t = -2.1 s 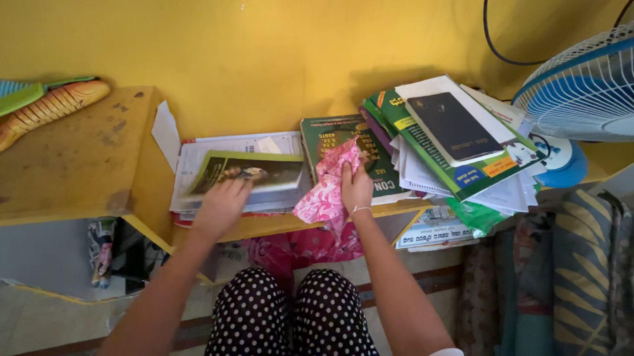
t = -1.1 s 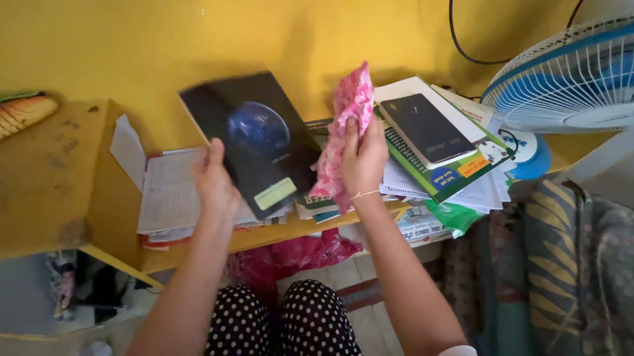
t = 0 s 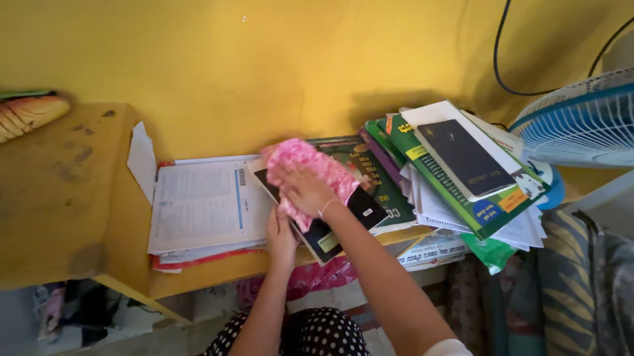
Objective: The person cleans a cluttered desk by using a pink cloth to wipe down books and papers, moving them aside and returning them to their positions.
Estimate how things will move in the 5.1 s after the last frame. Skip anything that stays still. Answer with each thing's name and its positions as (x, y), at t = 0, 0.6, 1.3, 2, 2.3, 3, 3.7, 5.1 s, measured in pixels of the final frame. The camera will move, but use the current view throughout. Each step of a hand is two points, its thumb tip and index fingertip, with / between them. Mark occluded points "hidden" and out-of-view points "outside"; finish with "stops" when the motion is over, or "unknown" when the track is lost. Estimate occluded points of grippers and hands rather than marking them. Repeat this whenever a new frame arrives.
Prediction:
pink patterned cloth: (309, 176) (337, 177) (341, 182) (320, 216) (354, 209) (344, 216) (384, 242) (344, 201)
black and green book with globe cover: (322, 208) (312, 199) (313, 198) (312, 183) (312, 194) (310, 190) (340, 212) (305, 201)
left hand: (281, 209)/(289, 204) (284, 205)/(286, 194) (287, 206)/(286, 194) (286, 213)/(286, 200) (284, 205)/(288, 197) (301, 222)/(295, 206) (307, 225)/(316, 213) (309, 228)/(307, 221)
right hand: (284, 190)/(273, 174) (317, 179)/(320, 161) (321, 183)/(328, 160) (306, 249)/(294, 216) (344, 247)/(335, 211) (327, 251)/(326, 214) (384, 226)/(384, 210) (337, 191)/(353, 180)

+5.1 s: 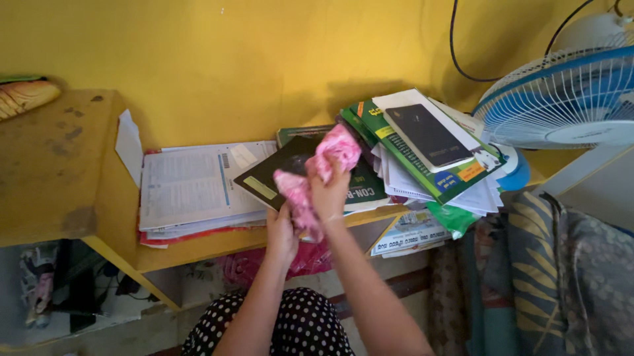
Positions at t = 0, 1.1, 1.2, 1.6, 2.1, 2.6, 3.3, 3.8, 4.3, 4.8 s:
pink patterned cloth: (319, 176) (343, 202) (342, 203) (343, 188) (321, 176) (334, 176) (320, 163) (331, 201) (340, 194) (346, 193)
black and green book with globe cover: (284, 178) (293, 169) (290, 173) (287, 173) (284, 178) (291, 181) (281, 182) (294, 180) (298, 141) (307, 165)
left hand: (289, 202)/(287, 197) (294, 193)/(296, 190) (288, 193)/(286, 182) (283, 190)/(286, 179) (282, 188)/(292, 181) (267, 188)/(282, 183) (275, 188)/(281, 183) (281, 192)/(286, 185) (269, 185)/(273, 174) (280, 192)/(276, 184)
right hand: (312, 167)/(326, 157) (351, 193)/(361, 182) (345, 194)/(353, 179) (345, 174)/(341, 160) (297, 162)/(304, 156) (318, 176)/(315, 159) (296, 161)/(290, 151) (308, 230)/(303, 192) (332, 181)/(344, 159) (350, 168)/(360, 159)

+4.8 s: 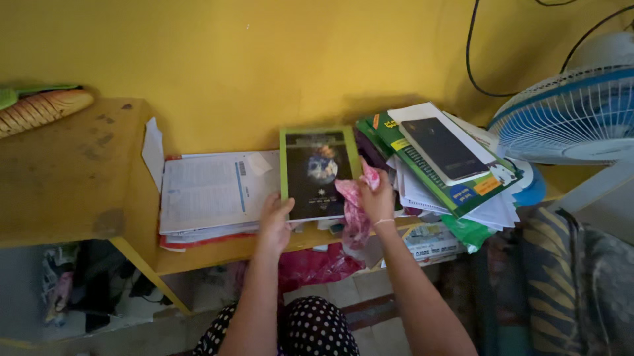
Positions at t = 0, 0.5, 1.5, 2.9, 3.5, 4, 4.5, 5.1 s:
pink patterned cloth: (357, 203) (316, 197) (340, 182) (327, 158) (318, 188) (341, 173) (299, 189) (333, 175)
left hand: (292, 199)/(287, 190) (286, 197)/(286, 184) (293, 204)/(282, 192) (308, 201)/(310, 195) (293, 194)/(298, 192) (296, 200)/(305, 205) (287, 203)/(292, 195) (298, 196)/(304, 196)
right hand: (361, 179)/(371, 170) (286, 201)/(288, 178) (311, 173)/(326, 154) (301, 153)/(316, 135) (297, 184)/(297, 165) (316, 166)/(329, 149) (283, 172)/(280, 166) (340, 152)/(342, 136)

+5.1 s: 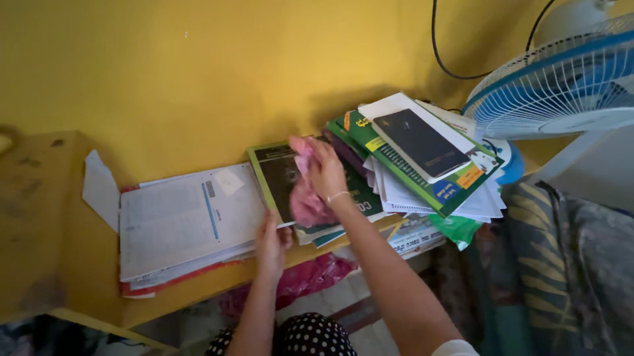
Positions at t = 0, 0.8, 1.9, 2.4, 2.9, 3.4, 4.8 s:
pink patterned cloth: (307, 185) (333, 193) (254, 178) (317, 162) (253, 190) (306, 207) (346, 210)
black and green book with globe cover: (292, 181) (292, 178) (301, 174) (298, 180) (303, 180) (325, 182) (318, 201)
left hand: (273, 213)/(280, 212) (286, 214)/(286, 212) (284, 213)/(283, 210) (293, 219)/(284, 199) (291, 225)/(287, 219) (299, 245)/(282, 212) (298, 234)/(307, 211)
right hand: (310, 159)/(310, 141) (327, 182)/(330, 164) (243, 188)/(237, 167) (307, 160)/(311, 142) (251, 204)/(246, 181) (316, 205)/(306, 191) (370, 187)/(354, 178)

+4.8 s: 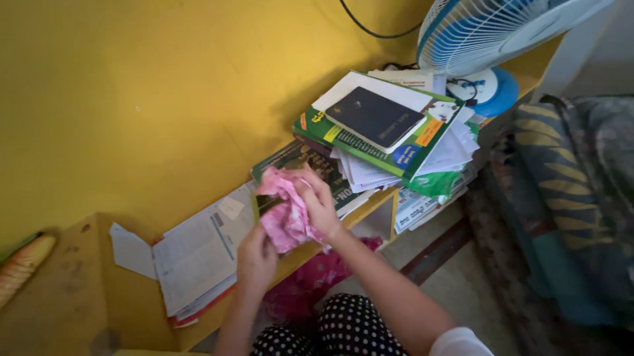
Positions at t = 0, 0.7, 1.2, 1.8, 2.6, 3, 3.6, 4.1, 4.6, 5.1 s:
pink patterned cloth: (286, 210) (267, 181) (242, 230) (298, 204) (287, 185) (306, 184) (302, 179) (295, 208) (298, 188) (297, 188)
black and green book with globe cover: (279, 206) (207, 230) (271, 226) (256, 229) (255, 225) (193, 168) (370, 109) (362, 102) stops
left hand: (268, 240)/(270, 218) (167, 273)/(172, 256) (216, 258)/(230, 245) (220, 254)/(230, 241) (238, 250)/(230, 239) (197, 201)/(179, 187) (390, 153)/(392, 124) (346, 132)/(349, 124) (197, 269)/(189, 260) (210, 285)/(204, 274)
right hand: (299, 184)/(286, 181) (289, 150)/(288, 149) (225, 254)/(219, 235) (292, 221)/(280, 210) (275, 193)/(273, 180) (296, 196)/(293, 183) (297, 202)/(295, 182) (290, 204)/(290, 187) (290, 197)/(289, 184) (289, 197)/(288, 187)

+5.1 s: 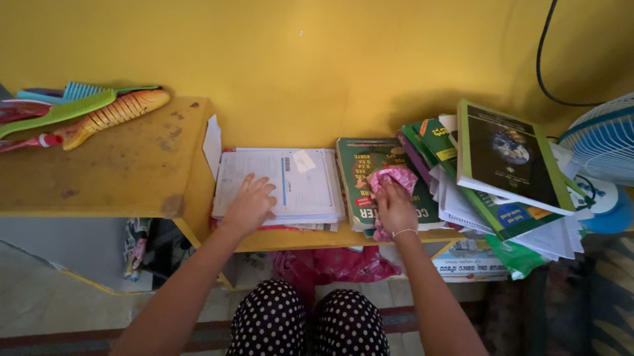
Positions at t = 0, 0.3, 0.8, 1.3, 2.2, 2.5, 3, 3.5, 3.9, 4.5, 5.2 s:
pink patterned cloth: (391, 188) (393, 188) (393, 189) (400, 238) (389, 181) (386, 177) (397, 178) (366, 174) (349, 184) (376, 182) (393, 166)
white printed sheet with blue stripe: (275, 184) (280, 172) (307, 117) (372, 188) (355, 180) (353, 173) (348, 178) (360, 187) (368, 190) (360, 190) (358, 193)
left hand: (269, 219)/(270, 207) (273, 195)/(271, 193) (273, 109)/(269, 112) (341, 213)/(345, 204) (325, 192)/(312, 179) (333, 194)/(314, 177) (334, 194)/(315, 177) (336, 195)/(326, 175) (336, 192)/(332, 177) stops
right hand: (380, 191)/(382, 181) (381, 192)/(383, 180) (381, 195)/(386, 181) (401, 222)/(404, 209) (374, 193)/(382, 174) (373, 189)/(380, 171) (387, 176)/(390, 163) (364, 183)/(361, 169) (350, 195)/(350, 176) (368, 188)/(371, 171) (386, 161)/(394, 153)

